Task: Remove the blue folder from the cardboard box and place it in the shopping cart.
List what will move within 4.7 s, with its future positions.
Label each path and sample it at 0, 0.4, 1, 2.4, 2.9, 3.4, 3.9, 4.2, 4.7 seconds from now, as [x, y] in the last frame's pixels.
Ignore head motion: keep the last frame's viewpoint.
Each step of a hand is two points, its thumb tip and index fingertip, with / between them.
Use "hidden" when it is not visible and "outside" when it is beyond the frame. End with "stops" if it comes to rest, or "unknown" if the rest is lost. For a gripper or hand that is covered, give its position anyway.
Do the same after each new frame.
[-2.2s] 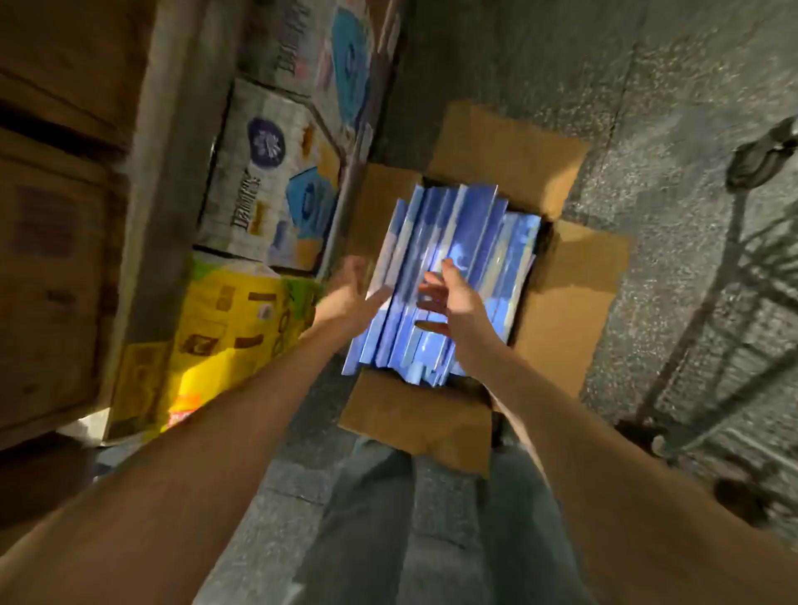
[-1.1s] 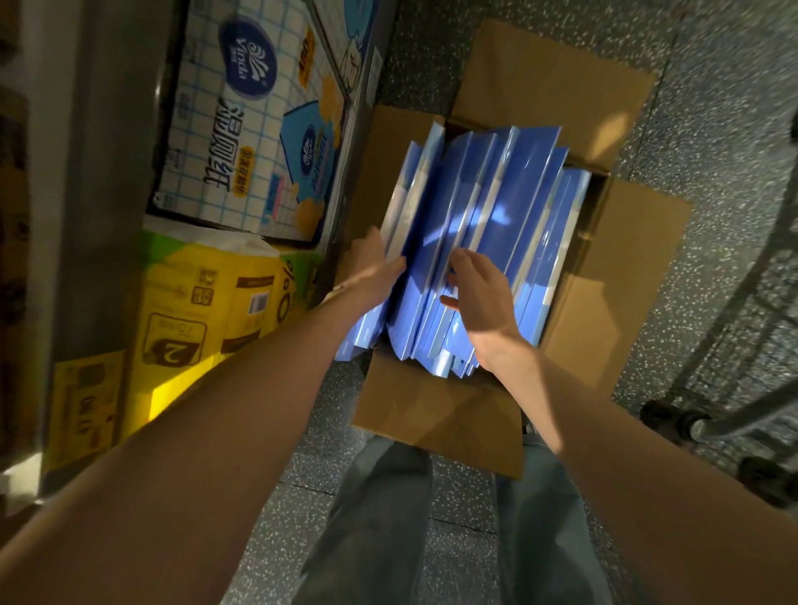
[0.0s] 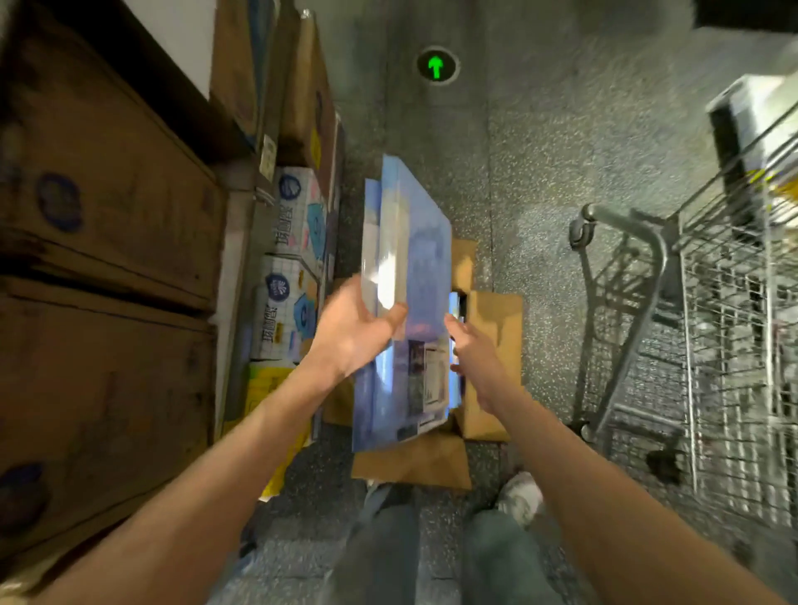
bunch of blue A4 folders: [405, 306] [604, 347] outside outside [737, 334] stops
left hand: [402, 301]/[393, 292] [634, 356]/[640, 386] outside outside [765, 299]/[740, 302] outside outside outside [471, 443]/[462, 434]
right hand: [445, 313]/[433, 329] [718, 386]/[636, 387] outside outside outside outside outside outside [572, 415]/[556, 430]

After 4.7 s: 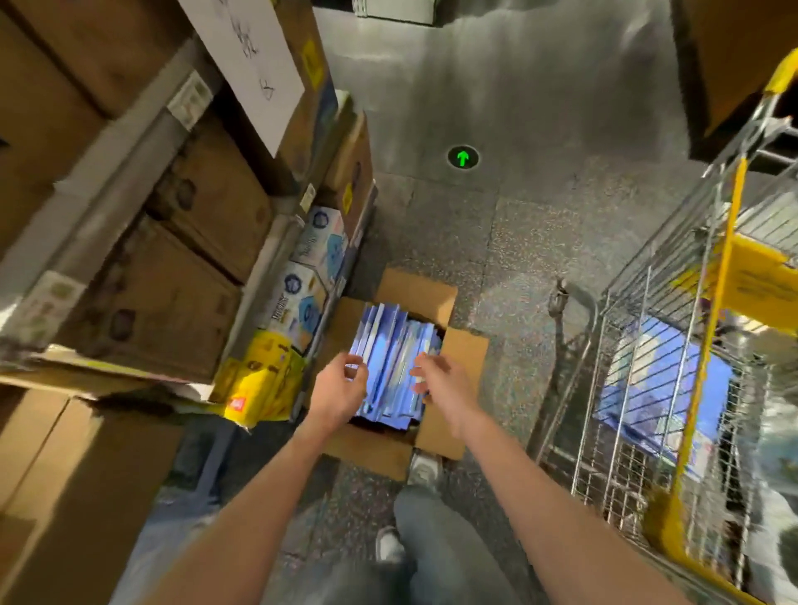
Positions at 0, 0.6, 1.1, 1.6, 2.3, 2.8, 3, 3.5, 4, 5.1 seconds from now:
bunch of blue A4 folders: [365, 343] [365, 343] [365, 343] [344, 343] [343, 344] [325, 329] [328, 315] [398, 292] [512, 359] outside
left hand: [363, 366]/[362, 363] [343, 339]/[335, 338] [360, 353]/[349, 342] [344, 349]/[338, 342] [342, 346]/[337, 348] [322, 329]/[312, 335] [324, 310]/[313, 315] [357, 269]/[337, 291] [453, 311]/[436, 341] outside
right hand: [419, 354]/[412, 365] [382, 331]/[369, 342] [380, 346]/[368, 356] [376, 348]/[367, 358] [373, 353]/[363, 363] [363, 344]/[355, 356] [364, 331]/[359, 344] [454, 305]/[445, 329] [592, 441]/[588, 434] outside

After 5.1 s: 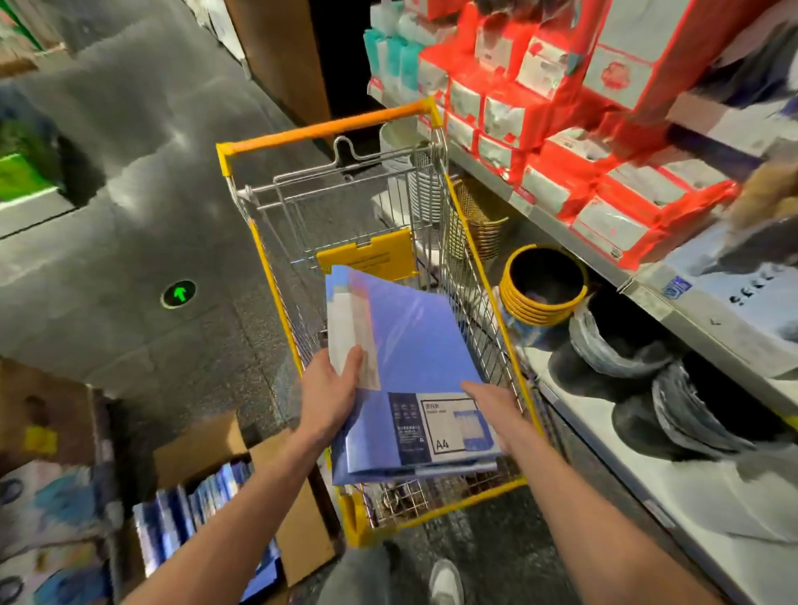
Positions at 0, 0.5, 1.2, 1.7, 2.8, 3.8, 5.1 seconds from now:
bunch of blue A4 folders: [404, 374] [402, 348] [396, 363] [413, 355] stops
left hand: [357, 344]/[354, 359] [388, 317]/[375, 320] [372, 342]/[368, 360] [366, 320]/[369, 327] outside [123, 584]/[123, 581] [156, 556]/[142, 549]
right hand: [460, 382]/[470, 389] [436, 348]/[440, 358] [406, 352]/[409, 358] [391, 325]/[390, 341] [81, 587]/[88, 600] [154, 561]/[165, 561] [155, 560]/[167, 554]

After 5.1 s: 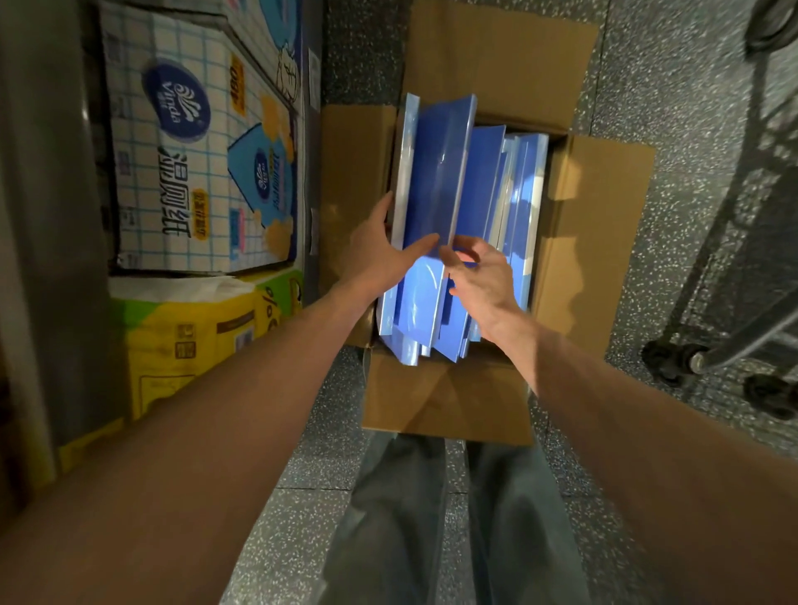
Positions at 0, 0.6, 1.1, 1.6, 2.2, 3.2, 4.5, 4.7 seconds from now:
bunch of blue A4 folders: [424, 228] [425, 226] [421, 220] [460, 208] hidden hidden outside outside
left hand: [438, 233]/[393, 193] [452, 231]/[402, 181] [405, 231]/[386, 206] [407, 203]/[392, 216] unknown
right hand: [439, 242]/[446, 239] [428, 276]/[439, 254] [453, 255]/[459, 273] [546, 250]/[541, 274] unknown

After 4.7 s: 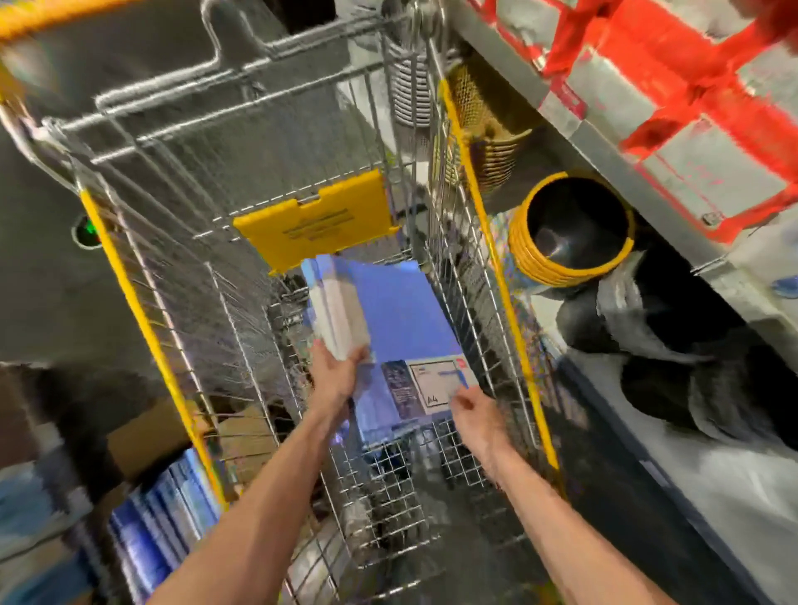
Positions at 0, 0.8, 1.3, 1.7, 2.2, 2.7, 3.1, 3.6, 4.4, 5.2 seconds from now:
bunch of blue A4 folders: [387, 346] [341, 338] stops
bunch of blue A4 folders: hidden [141, 564] [141, 564] [141, 564] [141, 564] [141, 564] [141, 564] [140, 557] outside outside
left hand: [369, 351]/[348, 340] [328, 387]/[334, 380] outside outside outside outside [134, 584]/[115, 587] [132, 575]/[123, 580] outside outside
right hand: [452, 404]/[446, 410] [385, 406]/[381, 407] outside outside outside outside [137, 574]/[153, 574] [149, 579]/[158, 580] outside outside

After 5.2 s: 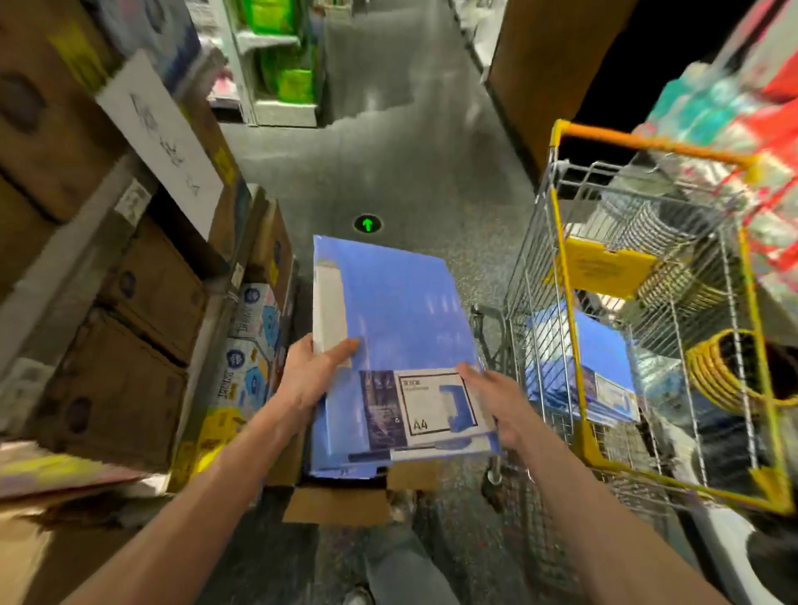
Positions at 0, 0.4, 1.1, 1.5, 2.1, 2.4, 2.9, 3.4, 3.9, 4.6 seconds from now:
bunch of blue A4 folders: [394, 353] [518, 381] [636, 392] [613, 378] [595, 375] [585, 381] [585, 372] stops
left hand: [358, 345]/[352, 342] [486, 334]/[483, 356] [690, 347]/[688, 358] [669, 321]/[661, 328] [632, 322]/[609, 331] [612, 336]/[615, 333] [622, 317]/[619, 324] [545, 346]/[551, 348] [380, 424]/[385, 426] [309, 413]/[312, 417]
right hand: [450, 356]/[457, 388] [618, 418]/[608, 428] [779, 429]/[773, 469] [738, 401]/[726, 422] [670, 374]/[665, 383] [657, 381]/[652, 386] [659, 348]/[664, 347] [585, 361]/[579, 368] [437, 417]/[430, 426] [334, 409]/[332, 418]

